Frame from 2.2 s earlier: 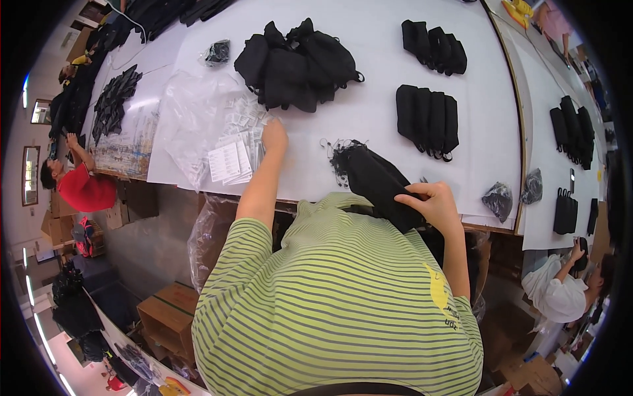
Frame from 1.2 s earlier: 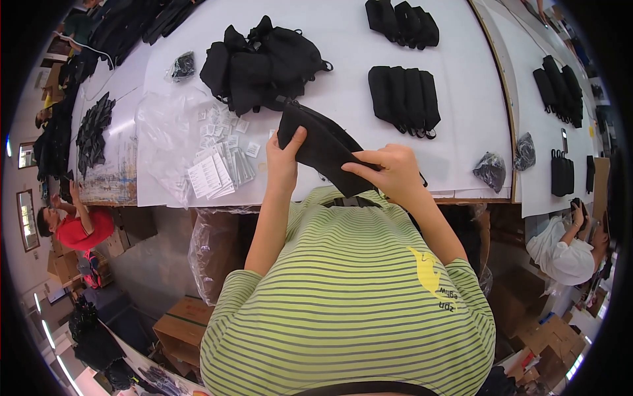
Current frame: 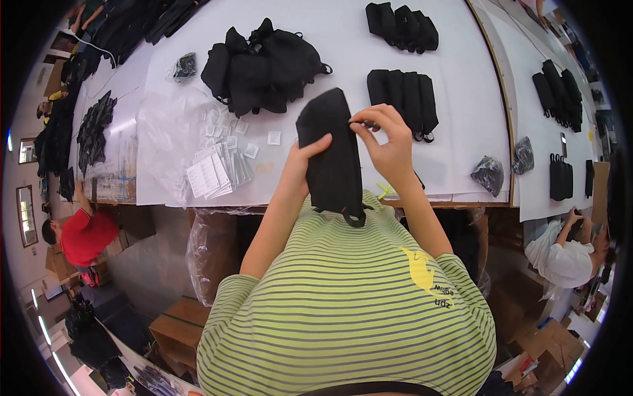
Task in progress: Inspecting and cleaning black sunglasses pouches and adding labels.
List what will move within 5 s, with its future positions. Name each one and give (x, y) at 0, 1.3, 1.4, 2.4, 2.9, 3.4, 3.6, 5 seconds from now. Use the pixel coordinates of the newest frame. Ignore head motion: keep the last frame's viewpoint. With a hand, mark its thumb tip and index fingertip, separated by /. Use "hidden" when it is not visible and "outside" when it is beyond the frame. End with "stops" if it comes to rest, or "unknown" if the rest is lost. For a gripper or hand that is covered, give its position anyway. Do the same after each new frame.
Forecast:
black zippered sunglasses pouch: (331, 153) (290, 137) (289, 135) (289, 138) (318, 147) (318, 146) (310, 137) (385, 126)
left hand: (326, 135)/(330, 130) (277, 119)/(283, 114) (276, 118)/(282, 113) (279, 115)/(281, 106) (314, 131)/(315, 125) (307, 134)/(312, 131) (294, 126)/(302, 123) (317, 137)/(321, 139)
right hand: (358, 126)/(359, 120) (332, 183)/(341, 177) (332, 183)/(341, 178) (336, 174)/(339, 170) (364, 89)/(371, 61) (351, 125)/(353, 103) (340, 152)/(344, 118) (415, 124)/(413, 126)

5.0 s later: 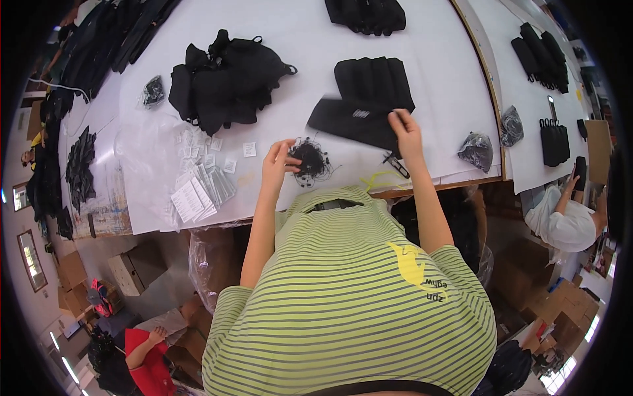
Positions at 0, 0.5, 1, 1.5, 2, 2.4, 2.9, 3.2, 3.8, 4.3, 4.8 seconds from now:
black zippered sunglasses pouch: (358, 123) (409, 90) stops
black zippered sunglasses pouch: hidden hidden hidden hidden hidden hidden hidden hidden hidden (202, 127) (217, 96)
black and white hang tag: hidden hidden hidden hidden (190, 196) (228, 180) (282, 184) (289, 191) (285, 202) (288, 177) (327, 159)
thin black tag string: hidden hidden hidden (286, 158) (301, 142) (297, 168) (299, 167) (297, 171) (269, 191) (291, 178) (333, 158)
left hand: (290, 145)/(295, 145) (296, 179)/(290, 179) (287, 164)/(287, 166) (238, 166)/(234, 162) (188, 198)/(172, 204) (238, 176)/(221, 172) (291, 183)/(286, 179) (284, 190)/(288, 187) (262, 201)/(266, 197) (271, 174)/(274, 173) (202, 115)/(195, 121)
right hand: (390, 115)/(388, 117) (413, 119)/(416, 100) (322, 162)/(318, 154) (296, 161)/(296, 157) (313, 142)/(311, 146) (297, 168)/(300, 169) (303, 175)/(309, 173) (302, 174)/(302, 170) (273, 187)/(276, 183) (295, 182)/(296, 181) (338, 162)/(341, 165)

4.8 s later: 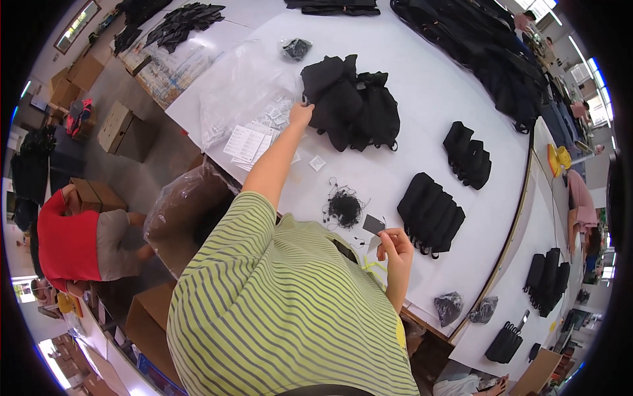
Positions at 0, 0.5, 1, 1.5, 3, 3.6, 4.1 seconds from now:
black zippered sunglasses pouch: (334, 107) (345, 115) (343, 114) (354, 152) hidden hidden hidden
black and white hang tag: (374, 225) (376, 217) (374, 224) (376, 203) (327, 216) (346, 222) (343, 225)
thin black tag string: (382, 228) (385, 220) (382, 224) (384, 204) (332, 198) (340, 212) (339, 213)
left hand: (312, 105)/(301, 102) (326, 99)/(316, 101) (333, 88)/(325, 90) (363, 151)/(370, 148) (323, 199)/(320, 198) (332, 221)/(330, 220) (334, 223)/(332, 222)
right hand: (383, 233)/(382, 236) (385, 224)/(384, 227) (384, 231)/(382, 232) (384, 207)/(381, 208) (344, 201)/(346, 202) stops

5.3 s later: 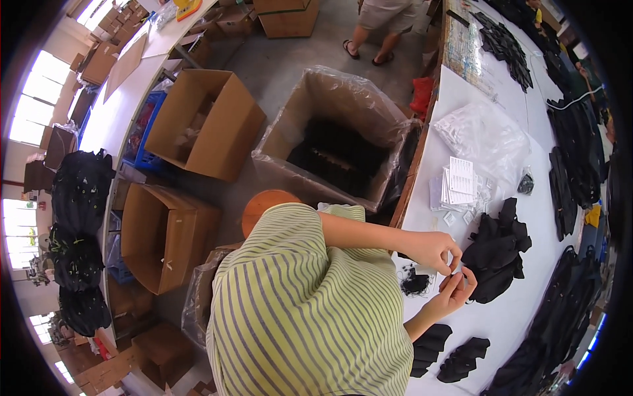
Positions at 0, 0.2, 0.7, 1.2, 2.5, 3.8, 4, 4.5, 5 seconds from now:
black zippered sunglasses pouch: hidden hidden hidden hidden (420, 286) (438, 312) (437, 297) (469, 275) (445, 290)
black and white hang tag: (433, 268) (434, 274) (439, 282) (428, 283) (434, 309) (427, 355) (400, 321) (417, 327) (432, 333)
thin black tag string: (455, 273) (455, 272) (453, 276) (456, 279) (458, 309) hidden hidden hidden (445, 312)
left hand: (446, 273)/(446, 272) (446, 272)/(446, 270) (445, 277)/(445, 276) (449, 284)/(448, 280) (441, 296)/(445, 293) (436, 304)/(439, 297) (435, 294)/(440, 288) (463, 274)/(470, 270) (450, 288)/(455, 288)
right hand: (461, 274)/(462, 270) (463, 272)/(464, 268) (458, 276)/(456, 276) (461, 280)/(459, 280) (474, 315)/(481, 307) (451, 363)/(459, 346) (414, 328)/(421, 313) (438, 314)/(452, 318) (430, 325)/(431, 322)

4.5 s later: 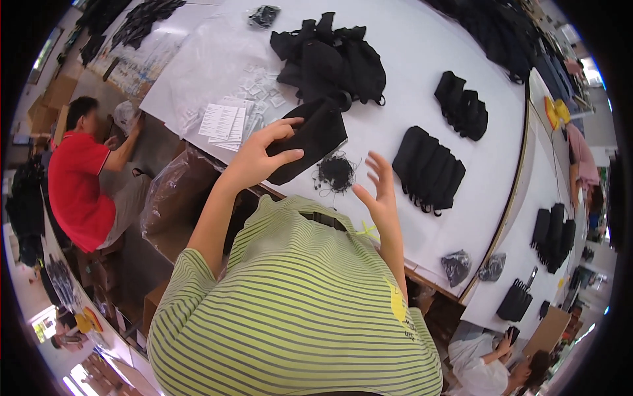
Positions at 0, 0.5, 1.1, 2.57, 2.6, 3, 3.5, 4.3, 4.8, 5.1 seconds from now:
black zippered sunglasses pouch: (305, 142) (311, 184) (314, 221) (324, 191) (324, 188) (331, 207) (327, 204) (349, 170) (334, 136) (330, 132)
black and white hang tag: (371, 205) (386, 183) (396, 148) (418, 150) (418, 148) hidden hidden hidden hidden hidden
thin black tag string: hidden (362, 164) (388, 185) hidden hidden hidden hidden hidden hidden hidden
left hand: (299, 154)/(300, 138) (303, 184)/(319, 162) (303, 231)/(320, 222) (312, 203)/(307, 191) (314, 202)/(309, 189) (330, 206)/(331, 195) (301, 133)/(300, 119) (340, 178)/(342, 159) (332, 137)/(331, 125) (334, 135)/(331, 119)
right hand: (354, 182)/(371, 156) (372, 188)/(372, 182) (402, 153)/(389, 155) (424, 154)/(416, 163) (426, 154)/(418, 161) (344, 199)/(350, 197) (347, 219)/(357, 212) (354, 189)/(361, 182) (389, 162)/(387, 154) (366, 176)/(367, 165)

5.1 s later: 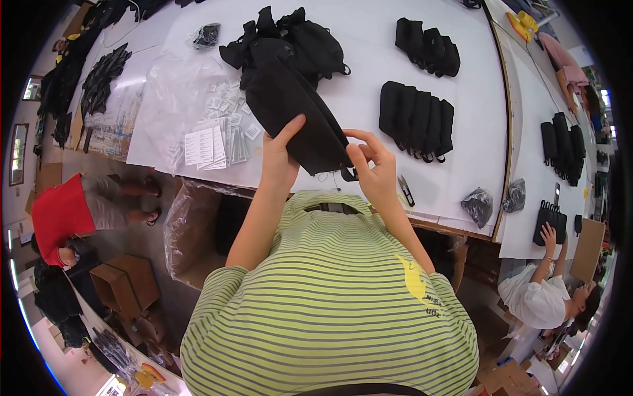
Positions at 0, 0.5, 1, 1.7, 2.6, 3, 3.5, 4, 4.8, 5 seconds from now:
black zippered sunglasses pouch: (297, 117) (285, 113) (288, 122) (305, 146) (311, 124) (341, 133) (374, 132) (380, 147) (359, 186) (357, 183)
left hand: (301, 117)/(295, 104) (281, 113)/(280, 102) (290, 118)/(285, 107) (304, 135)/(311, 128) (278, 127)/(291, 117) (311, 132)/(300, 119) (338, 121)/(331, 122) (352, 147)/(353, 149) (333, 164)/(327, 167) (324, 161)/(321, 159)
right hand: (346, 145)/(344, 134) (349, 161)/(345, 137) (353, 152)/(352, 134) (333, 149)/(338, 145) (342, 152)/(347, 131) (371, 146)/(374, 139) (404, 143)/(410, 139) (399, 135)/(409, 130) (392, 188)/(382, 179) (388, 185)/(375, 173)

